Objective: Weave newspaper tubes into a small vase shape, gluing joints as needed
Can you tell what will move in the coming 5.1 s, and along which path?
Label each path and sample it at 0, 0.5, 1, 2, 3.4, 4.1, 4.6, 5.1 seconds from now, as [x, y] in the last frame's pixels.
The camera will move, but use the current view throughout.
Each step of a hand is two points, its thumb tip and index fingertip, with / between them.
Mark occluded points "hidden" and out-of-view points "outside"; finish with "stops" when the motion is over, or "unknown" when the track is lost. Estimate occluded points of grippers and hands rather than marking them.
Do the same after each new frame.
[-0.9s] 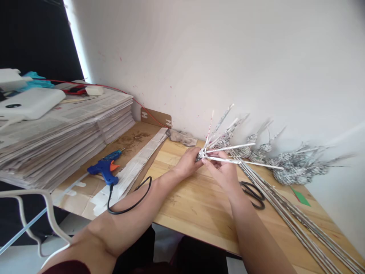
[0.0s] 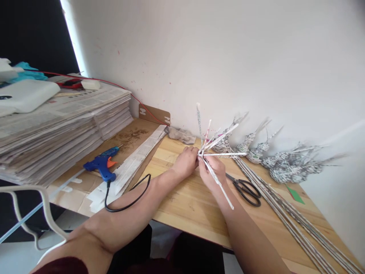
unfinished woven newspaper vase with loose tube ends: [201, 155] [202, 154] [203, 156] [207, 155] [209, 164] [212, 169] [216, 165] [209, 165]
left hand: [197, 157]/[198, 157] [202, 157]/[201, 157] [203, 159]/[200, 158] [210, 156]/[211, 153] [214, 162]/[212, 164] [217, 170]/[214, 172] [216, 176]/[212, 172] [209, 172]/[209, 168]
right hand: [201, 159]/[197, 158] [204, 156]/[204, 155] [204, 154]/[206, 159] [213, 150]/[212, 152] [221, 150]/[215, 150] [218, 151]/[218, 150] [231, 146]/[221, 156] [219, 149]/[207, 159]

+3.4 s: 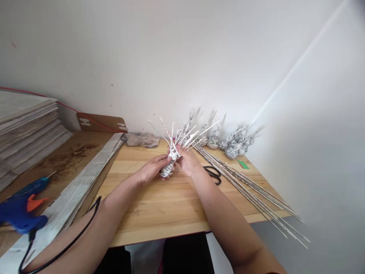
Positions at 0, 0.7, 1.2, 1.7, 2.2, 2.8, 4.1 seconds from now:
unfinished woven newspaper vase with loose tube ends: [171, 162] [174, 166] [177, 161] [172, 162] [171, 156] [165, 155] [163, 162]
left hand: [174, 158]/[176, 160] [178, 165]/[178, 168] [179, 171]/[177, 169] [174, 169]/[174, 165] [174, 162]/[173, 160] [167, 149]/[170, 149] [163, 146]/[158, 145]
right hand: [177, 145]/[174, 147] [174, 147]/[176, 146] [184, 140]/[180, 151] [175, 145]/[169, 157] [177, 146]/[170, 147] [172, 148]/[176, 145] [168, 151]/[170, 151]

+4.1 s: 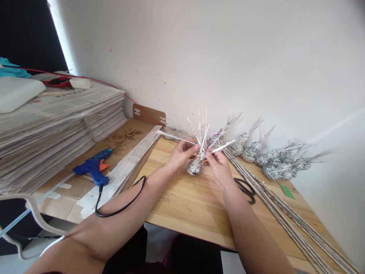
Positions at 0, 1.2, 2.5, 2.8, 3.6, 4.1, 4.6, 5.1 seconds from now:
unfinished woven newspaper vase with loose tube ends: [197, 161] [195, 164] [196, 167] [196, 167] [197, 169] [199, 168] [198, 168] [196, 166]
left hand: [202, 147]/[195, 144] [204, 153]/[201, 152] [205, 153]/[198, 154] [205, 155]/[200, 155] [201, 156]/[199, 156] stops
right hand: [205, 152]/[206, 153] [203, 155]/[203, 155] [205, 153]/[205, 155] [205, 152]/[206, 155] [206, 154]/[202, 156] [209, 153]/[210, 157] [203, 155]/[204, 162] [202, 156]/[203, 161]

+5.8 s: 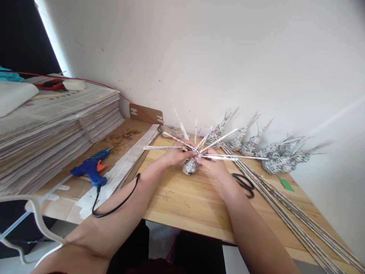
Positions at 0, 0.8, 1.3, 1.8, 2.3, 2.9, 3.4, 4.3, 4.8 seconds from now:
left hand: [198, 154]/[196, 151] [197, 153]/[194, 153] [199, 151]/[195, 153] [199, 147]/[195, 148] [199, 148]/[195, 149] [199, 147]/[194, 148] [198, 148]/[195, 149] [201, 155]/[202, 152] [199, 147]/[198, 144]
right hand: [194, 157]/[200, 157] [196, 156]/[199, 158] [197, 157]/[201, 159] [197, 156]/[200, 155] [202, 151]/[203, 156] [201, 150]/[203, 154] [199, 151]/[202, 146] [197, 152]/[197, 157] [203, 148]/[203, 156]

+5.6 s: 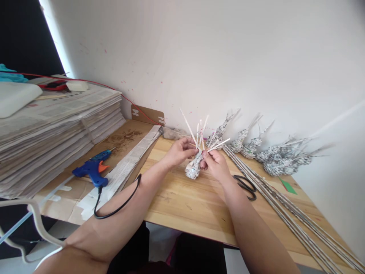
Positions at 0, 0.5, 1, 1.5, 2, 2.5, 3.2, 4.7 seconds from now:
right hand: [202, 151]/[202, 158] [201, 151]/[201, 158] [198, 152]/[198, 158] stops

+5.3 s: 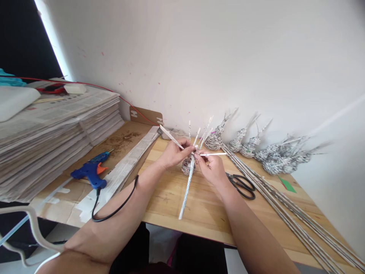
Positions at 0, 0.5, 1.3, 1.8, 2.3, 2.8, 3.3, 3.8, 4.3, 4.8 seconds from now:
left hand: [195, 148]/[192, 151] [195, 147]/[192, 150] [197, 155]/[194, 154] [196, 151]/[194, 152] [196, 152]/[193, 153] [196, 156]/[193, 153] [195, 156]/[195, 155] [196, 154]/[196, 156] [197, 152]/[194, 152] [196, 150]/[192, 150]
right hand: [195, 155]/[192, 159] [195, 156]/[196, 162] [196, 155]/[197, 162] [194, 157]/[196, 164] [195, 157]/[196, 163] [196, 156]/[196, 162] [197, 154]/[198, 159] [198, 153]/[198, 157] [198, 151]/[198, 156] [198, 152]/[198, 153]

